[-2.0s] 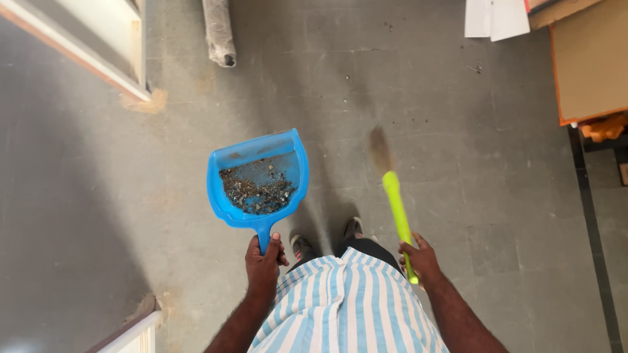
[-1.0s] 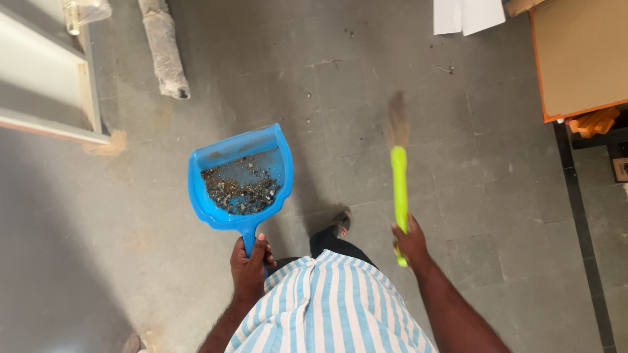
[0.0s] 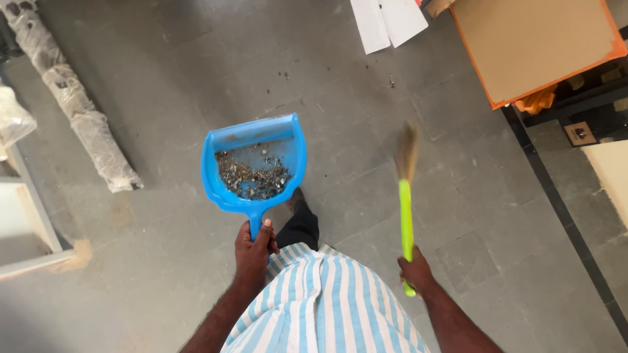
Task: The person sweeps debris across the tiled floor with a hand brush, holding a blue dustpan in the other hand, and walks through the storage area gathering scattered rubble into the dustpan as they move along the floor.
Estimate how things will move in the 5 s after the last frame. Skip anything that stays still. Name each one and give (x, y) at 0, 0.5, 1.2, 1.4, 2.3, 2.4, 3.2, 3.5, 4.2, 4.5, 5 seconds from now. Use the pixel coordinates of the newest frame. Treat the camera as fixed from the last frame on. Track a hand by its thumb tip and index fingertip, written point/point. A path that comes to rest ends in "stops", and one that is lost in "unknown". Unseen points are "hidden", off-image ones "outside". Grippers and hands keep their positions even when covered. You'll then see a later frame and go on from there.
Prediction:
blue plastic dustpan: (254, 169) (241, 118) (242, 89) (250, 76) (284, 94) (284, 97) (286, 92) (278, 81) (230, 12) (210, 13) (198, 17)
grass broom with lime green handle: (405, 206) (315, 166) (432, 156) (397, 137) (388, 75) (364, 51) (368, 59) (418, 40) (331, 9) (326, 47) outside
left hand: (268, 223)/(268, 232) (253, 170)/(253, 179) (260, 140)/(261, 150) (275, 124)/(277, 134) (323, 130)/(327, 138) (326, 133)/(330, 142) (333, 125)/(337, 133) (322, 112)/(327, 120) (270, 47)/(276, 58) (255, 45)/(261, 54) (249, 34)/(256, 43)
right hand: (396, 255)/(402, 247) (321, 195)/(323, 196) (418, 181)/(423, 188) (403, 163)/(409, 169) (401, 97)/(406, 98) (381, 76)/(382, 77) (385, 83)/(384, 84) (427, 87)/(436, 72) (358, 40)/(358, 30) (368, 52)/(360, 42) (350, 5)/outside

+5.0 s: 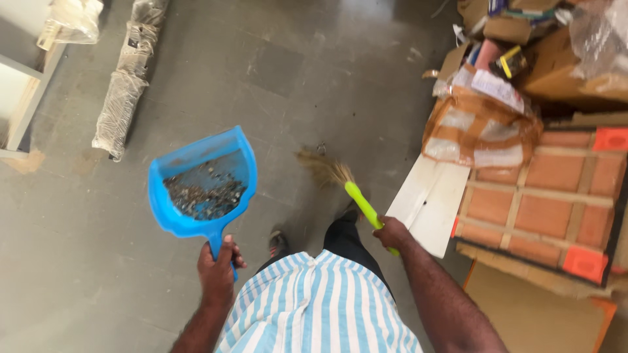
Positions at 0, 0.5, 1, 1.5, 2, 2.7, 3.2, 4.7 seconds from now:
blue plastic dustpan: (203, 186) (263, 142) (275, 139) (301, 26) outside outside outside outside
grass broom with lime green handle: (356, 195) (371, 195) (384, 115) (417, 179) (400, 70) (401, 54) (449, 31) outside
left hand: (228, 238)/(230, 244) (290, 195)/(292, 203) (305, 187)/(308, 195) (317, 81)/(316, 92) (310, 37)/(308, 49) (317, 14)/(317, 27) outside outside
right hand: (372, 232)/(378, 214) (411, 233)/(408, 212) (424, 166)/(423, 143) (412, 198)/(419, 195) (398, 103)/(398, 106) (420, 95)/(426, 88) (464, 77)/(471, 65) outside

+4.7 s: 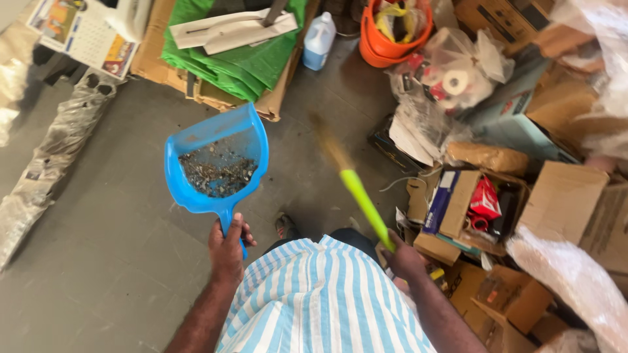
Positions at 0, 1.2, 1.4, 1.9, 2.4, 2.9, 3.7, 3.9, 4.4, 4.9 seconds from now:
blue plastic dustpan: (217, 163) (262, 154) (250, 206) (273, 250) (241, 290) outside outside (178, 331) (164, 305) (179, 296)
grass broom with lime green handle: (354, 184) (413, 86) (377, 101) (321, 124) (321, 179) (271, 172) (295, 135) (346, 119) (283, 165) (224, 128)
left hand: (237, 217)/(240, 223) (306, 193)/(310, 199) (303, 230)/(307, 232) (330, 252)/(337, 252) (300, 283)/(310, 281) (270, 349)/(279, 342) (248, 336)/(257, 330) (236, 315)/(245, 311) (227, 305)/(237, 306) (236, 293)/(246, 294)
right hand: (380, 250)/(389, 229) (420, 112)/(422, 104) (411, 110)/(410, 104) (362, 126)/(355, 123) (360, 173)/(358, 170) (325, 183)/(314, 172) (358, 136)/(343, 118) (389, 131)/(382, 113) (323, 168)/(314, 156) (254, 142)/(254, 129)

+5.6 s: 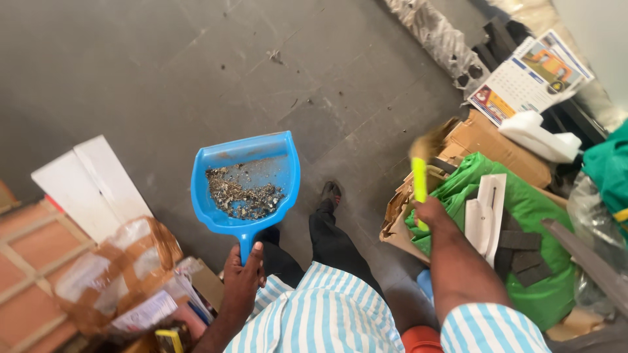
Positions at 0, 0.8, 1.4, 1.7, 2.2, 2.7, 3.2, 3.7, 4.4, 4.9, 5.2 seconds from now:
blue plastic dustpan: (245, 185) (235, 217) (222, 245) (214, 280) outside outside outside outside outside outside outside
grass broom with lime green handle: (420, 172) (322, 167) (281, 150) (320, 225) (283, 219) (309, 293) (291, 333) (283, 326) (240, 275) (309, 286) (317, 188)
left hand: (258, 246)/(257, 257) (268, 265)/(271, 275) (267, 281)/(275, 289) (267, 311)/(275, 316) outside outside outside outside outside outside outside
right hand: (410, 200)/(412, 204) (335, 201)/(334, 197) (341, 189)/(333, 161) (352, 227)/(348, 221) (350, 223)/(336, 203) (350, 316)/(341, 293) (324, 346)/(329, 342) (327, 346)/(321, 340) (273, 272)/(266, 257) (354, 271)/(343, 257) (357, 198)/(360, 196)

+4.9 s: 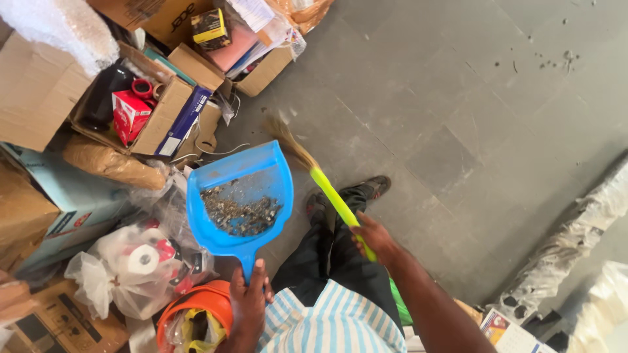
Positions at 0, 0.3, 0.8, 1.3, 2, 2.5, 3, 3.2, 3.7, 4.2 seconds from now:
blue plastic dustpan: (240, 201) (259, 191) (341, 159) (485, 139) (599, 152) outside outside outside outside outside
grass broom with lime green handle: (322, 182) (435, 180) (393, 228) (536, 230) (584, 256) (570, 263) outside outside outside outside
left hand: (261, 262)/(260, 273) (274, 254)/(273, 262) (334, 224)/(327, 233) (461, 202)/(446, 210) (560, 207)/(539, 211) outside/(618, 148) outside outside outside outside
right hand: (355, 229)/(359, 215) (431, 223)/(432, 225) (417, 267)/(414, 261) (506, 289)/(520, 283) (555, 278)/(554, 278) (538, 269)/(534, 275) outside outside (627, 308)/(616, 310) outside

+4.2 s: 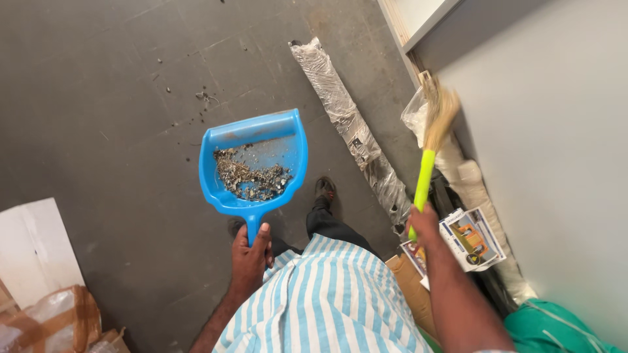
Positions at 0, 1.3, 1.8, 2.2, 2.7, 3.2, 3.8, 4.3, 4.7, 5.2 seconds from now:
blue plastic dustpan: (253, 167) (242, 170) (253, 166) (259, 161) (251, 169) (241, 175) (229, 191) (196, 241) (191, 252) (179, 263)
grass broom with lime green handle: (428, 162) (435, 118) (426, 132) (420, 117) (401, 104) (389, 93) (312, 84) (296, 157) (283, 70) (252, 210)
left hand: (265, 227)/(265, 235) (270, 225)/(273, 234) (278, 221)/(280, 230) (280, 217)/(282, 226) (279, 221)/(282, 229) (276, 222)/(281, 230) (271, 230)/(277, 239) (252, 261)/(261, 267) (249, 268)/(259, 273) (240, 272)/(252, 277)
right hand: (409, 203)/(412, 204) (416, 182)/(437, 164) (441, 196)/(453, 176) (439, 176)/(448, 155) (410, 155)/(419, 137) (395, 145)/(405, 128) (365, 156)/(366, 122) (327, 173)/(329, 170) (329, 114)/(328, 102) (283, 215)/(277, 200)

